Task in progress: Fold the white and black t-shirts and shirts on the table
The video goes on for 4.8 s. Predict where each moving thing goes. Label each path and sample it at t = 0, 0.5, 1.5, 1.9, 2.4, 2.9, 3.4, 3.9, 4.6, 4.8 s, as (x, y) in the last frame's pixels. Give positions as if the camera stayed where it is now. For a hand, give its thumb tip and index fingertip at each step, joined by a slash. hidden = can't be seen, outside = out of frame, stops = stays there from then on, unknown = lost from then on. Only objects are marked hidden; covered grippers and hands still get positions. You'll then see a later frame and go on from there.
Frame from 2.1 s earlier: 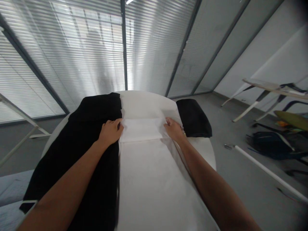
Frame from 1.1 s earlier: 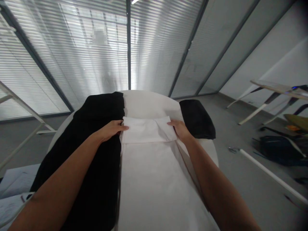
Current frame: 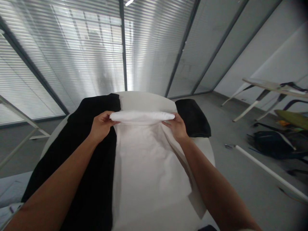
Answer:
white t-shirt: (147, 156) (146, 162) (147, 162) (147, 163) (147, 162) (146, 162) (147, 162) (146, 161) (142, 153) (142, 154)
left hand: (120, 121)/(117, 116) (111, 128)/(119, 127) (132, 132)/(133, 126) (130, 129)/(129, 125) (124, 125)/(124, 127) (123, 127)/(122, 127) (119, 128)/(119, 129) (119, 122)/(119, 125) (113, 117)/(113, 117) (114, 119)/(111, 118)
right hand: (168, 119)/(170, 117) (171, 120)/(169, 121) (166, 126)/(162, 125) (173, 125)/(168, 123) (162, 123)/(163, 127) (164, 122)/(164, 125) (165, 123)/(165, 126) (161, 125)/(162, 127) (157, 126)/(158, 128) (160, 125)/(159, 126)

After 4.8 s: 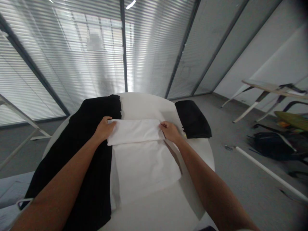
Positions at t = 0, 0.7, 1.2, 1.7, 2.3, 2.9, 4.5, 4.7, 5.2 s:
white t-shirt: (142, 155) (145, 152) (145, 146) (142, 126) (142, 134) stops
left hand: (115, 120)/(112, 119) (122, 125)/(119, 123) (121, 123)/(119, 117) (118, 123)/(117, 117) (117, 120)/(117, 122) (120, 124)/(122, 123) (114, 120)/(116, 118) (114, 120)/(115, 118) (117, 120)/(119, 119)
right hand: (160, 126)/(159, 127) (162, 126)/(161, 123) (164, 124)/(164, 119) (168, 121)/(170, 118) (167, 125)/(166, 123) (163, 124)/(162, 122) (171, 121)/(167, 125) stops

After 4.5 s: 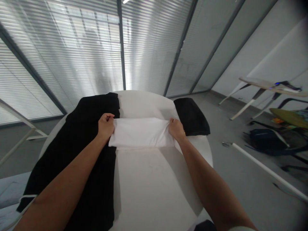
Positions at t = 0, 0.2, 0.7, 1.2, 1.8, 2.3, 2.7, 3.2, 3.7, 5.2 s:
left hand: (113, 119)/(114, 117) (113, 118)/(114, 117) (115, 118)/(117, 117) (122, 136)/(120, 121) (115, 144)/(117, 122) (117, 140)/(120, 124) (121, 123)/(124, 119) (118, 121)/(121, 121) (115, 119)/(115, 121) (133, 134)/(134, 125)
right hand: (170, 118)/(166, 123) (170, 118)/(168, 123) (169, 118)/(166, 123) (162, 122)/(167, 126) (168, 118)/(170, 122) (166, 121)/(168, 124) (159, 122)/(157, 120) (165, 122)/(163, 123) (168, 117)/(166, 120) (139, 123)/(140, 118)

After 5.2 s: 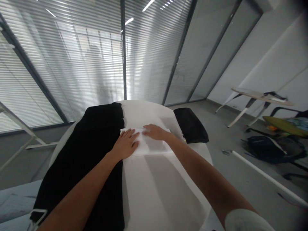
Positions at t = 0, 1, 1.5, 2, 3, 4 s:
white t-shirt: (147, 142) (169, 150) (203, 108) (194, 124) stops
left hand: (138, 142)/(139, 134) (122, 133)/(123, 130) stops
right hand: (144, 132)/(144, 127) (175, 143)/(166, 137) (211, 101)/(207, 105) (199, 117)/(199, 117) (170, 121)/(168, 119) (137, 134)/(137, 128)

